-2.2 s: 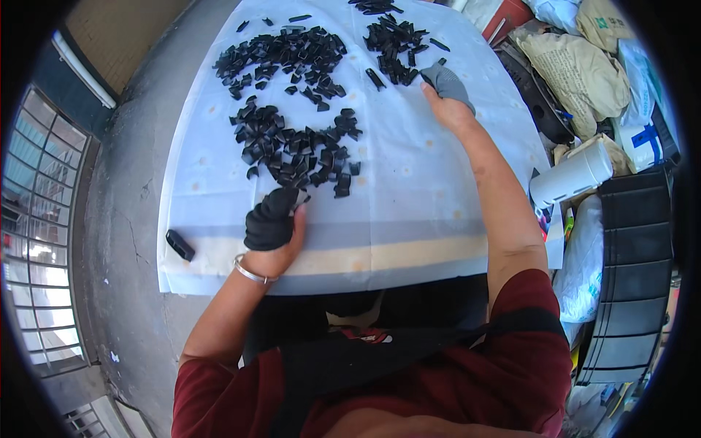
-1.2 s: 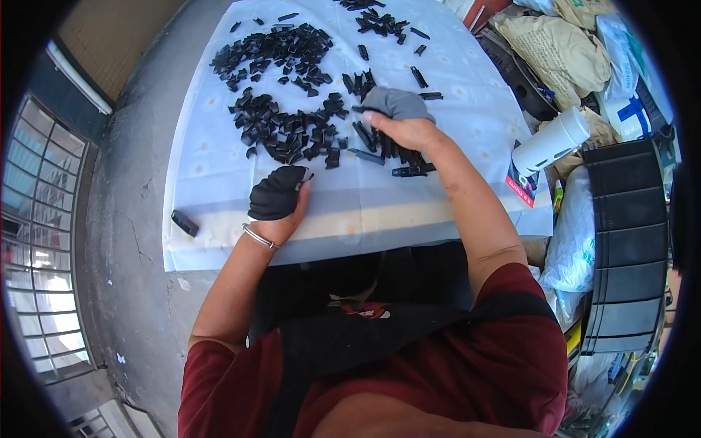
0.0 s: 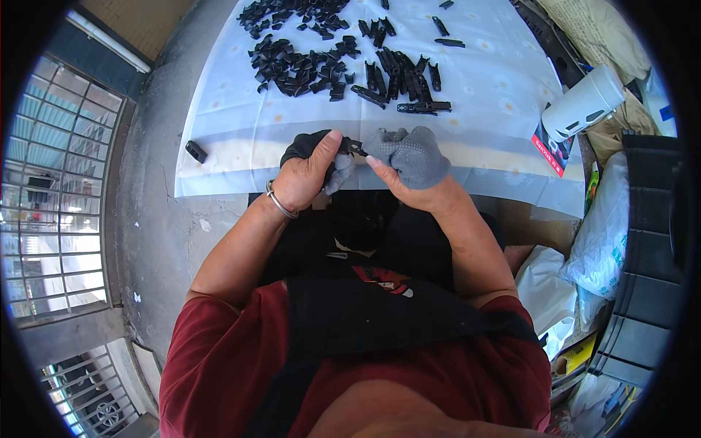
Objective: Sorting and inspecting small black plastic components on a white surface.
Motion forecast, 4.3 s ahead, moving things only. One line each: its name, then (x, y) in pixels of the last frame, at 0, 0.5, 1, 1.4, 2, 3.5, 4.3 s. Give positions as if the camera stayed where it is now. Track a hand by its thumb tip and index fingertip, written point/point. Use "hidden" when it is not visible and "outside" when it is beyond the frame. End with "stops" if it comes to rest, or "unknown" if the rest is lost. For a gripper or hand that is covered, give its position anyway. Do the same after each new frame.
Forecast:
long black plastic clip piece: (369, 96) (369, 96) (358, 96) (354, 105) (348, 122) hidden hidden
small black plastic cap: hidden hidden hidden (318, 113) (311, 130) hidden hidden
left hand: (332, 129)/(346, 156) (344, 144)/(335, 157) (320, 98)/(331, 86) (305, 131)/(312, 119) (308, 131)/(304, 118) (317, 121)/(309, 117) (301, 127)/(301, 114)
right hand: (372, 162)/(376, 149) (357, 170)/(354, 154) (369, 103)/(365, 97) (375, 126)/(369, 115) (362, 140)/(364, 123) (424, 118)/(425, 104) (380, 133)/(377, 113)

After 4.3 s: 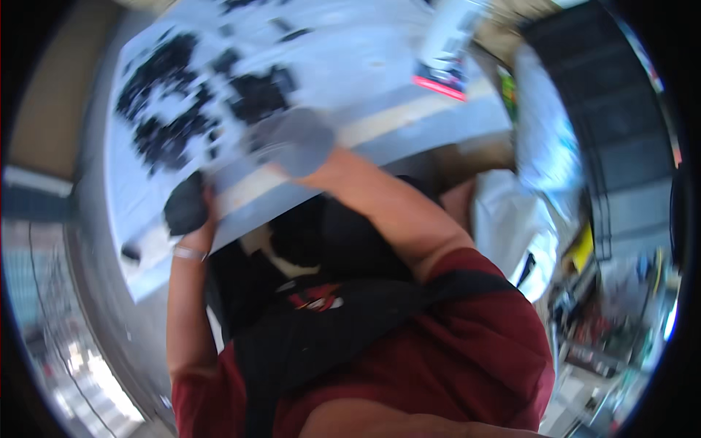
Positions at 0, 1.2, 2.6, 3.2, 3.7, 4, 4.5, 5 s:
long black plastic clip piece: hidden hidden hidden hidden (216, 189) (230, 189) (231, 188) (239, 187)
left hand: (205, 187)/(201, 175) (216, 189)/(241, 197) (218, 159)/(205, 157) (220, 189)/(215, 171) (209, 193)/(225, 191) (214, 185)/(230, 195) (210, 184)/(235, 202) (217, 183)/(239, 200)
right hand: (264, 163)/(251, 146) (247, 206)/(244, 189) (278, 130)/(283, 115) (239, 196)/(237, 179) (238, 193)/(237, 177) (251, 196)/(245, 184) (258, 191)/(249, 184) (264, 194)/(252, 187)

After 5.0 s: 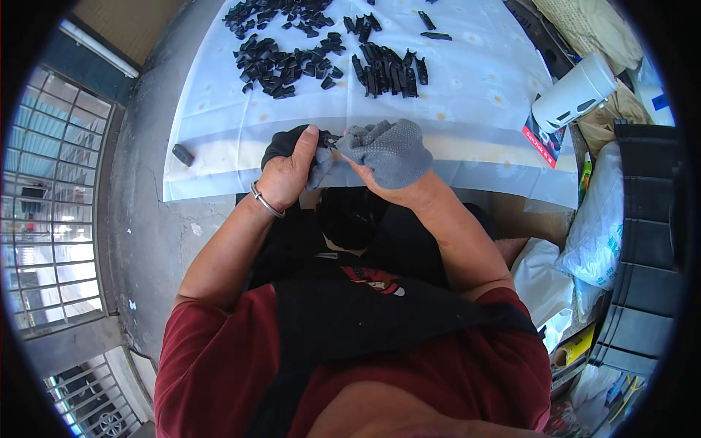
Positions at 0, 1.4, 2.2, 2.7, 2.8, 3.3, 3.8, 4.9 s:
long black plastic clip piece: hidden hidden (318, 149) (338, 151) (338, 151) hidden hidden hidden
left hand: (313, 126)/(325, 152) (287, 131)/(301, 149) (293, 133)/(301, 162) (310, 129)/(318, 163) (315, 130)/(321, 165) (332, 138)/(329, 158) (322, 90)/(318, 76) (306, 111)/(305, 100)
right hand: (353, 158)/(345, 146) (333, 171)/(327, 152) (341, 173)/(333, 150) (357, 172)/(353, 158) (358, 173)/(347, 158) (355, 175)/(345, 163) (401, 90)/(406, 81) (421, 116)/(424, 98)

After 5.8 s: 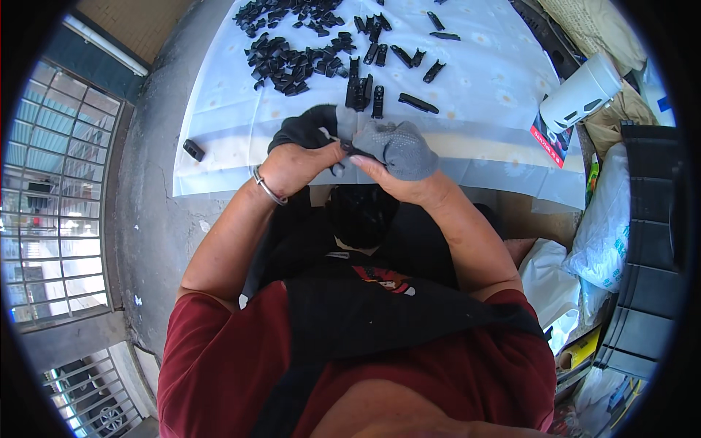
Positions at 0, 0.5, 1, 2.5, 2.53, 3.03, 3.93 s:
long black plastic clip piece: (418, 103) (418, 103) (418, 103) (338, 161) (340, 158) (342, 144) hidden
left hand: (349, 143)/(345, 124) (330, 135)/(340, 156) (331, 147)/(327, 162) (341, 162)/(334, 147) (339, 155)/(337, 149) (327, 132)/(336, 153) (329, 110)/(324, 99)
right hand: (356, 167)/(352, 144) (366, 163)/(364, 146) (351, 180)/(348, 162) (351, 168)/(345, 149) (351, 166)/(346, 147) (363, 162)/(356, 146) (394, 116)/(392, 100)

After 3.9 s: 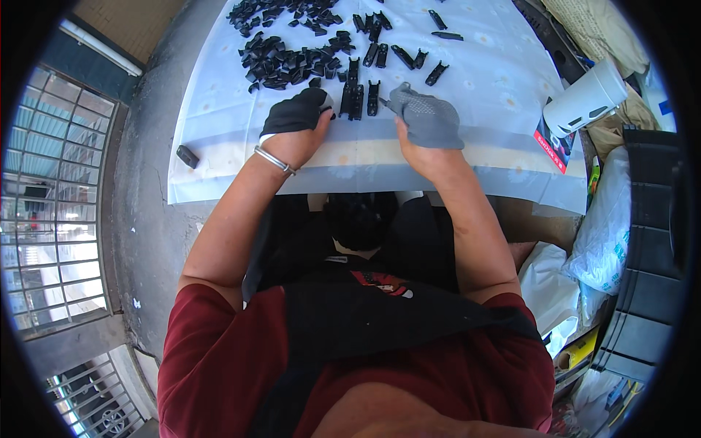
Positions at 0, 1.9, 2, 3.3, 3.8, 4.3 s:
long black plastic clip piece: (387, 104) (346, 151) (346, 150) hidden hidden hidden
long black plastic clip piece: (372, 97) (372, 97) (372, 97) (334, 130) (351, 147) (339, 133)
small black plastic cap: (329, 113) (335, 149) (335, 148) hidden hidden hidden
left hand: (329, 113)/(323, 101) (325, 132)/(329, 167) (325, 131)/(329, 166) (327, 124)/(330, 117) (337, 127)/(349, 141) (321, 115)/(330, 145)
right hand: (396, 119)/(394, 103) (367, 169)/(360, 153) (367, 169)/(360, 155) (349, 141)/(347, 128) (346, 156)/(341, 138) (363, 154)/(358, 141)

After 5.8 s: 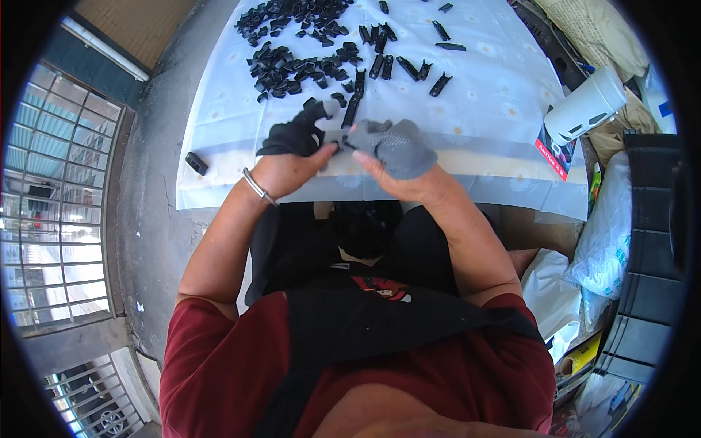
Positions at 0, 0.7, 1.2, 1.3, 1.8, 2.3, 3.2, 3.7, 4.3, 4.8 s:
long black plastic clip piece: (350, 111) (350, 111) (350, 111) (350, 111) (356, 116) (361, 122) (357, 157) (351, 150) hidden hidden
small black plastic cap: hidden hidden hidden hidden (343, 103) (335, 137) (341, 146) (343, 149) hidden hidden
left hand: (332, 147)/(329, 123) (327, 132)/(341, 156) (336, 155)/(334, 169) (328, 157)/(324, 171) (329, 116)/(334, 106) (333, 129)/(335, 125) (333, 137)/(354, 144) (337, 137)/(342, 157) (337, 148)/(334, 159) (333, 134)/(331, 122)
right hand: (359, 156)/(353, 138) (369, 163)/(362, 147) (349, 186)/(344, 173) (346, 186)/(346, 172) (379, 126)/(378, 117) (379, 137)/(379, 128) (353, 161)/(354, 143) (367, 171)/(362, 161) (356, 183)/(345, 172) (439, 103)/(433, 86)

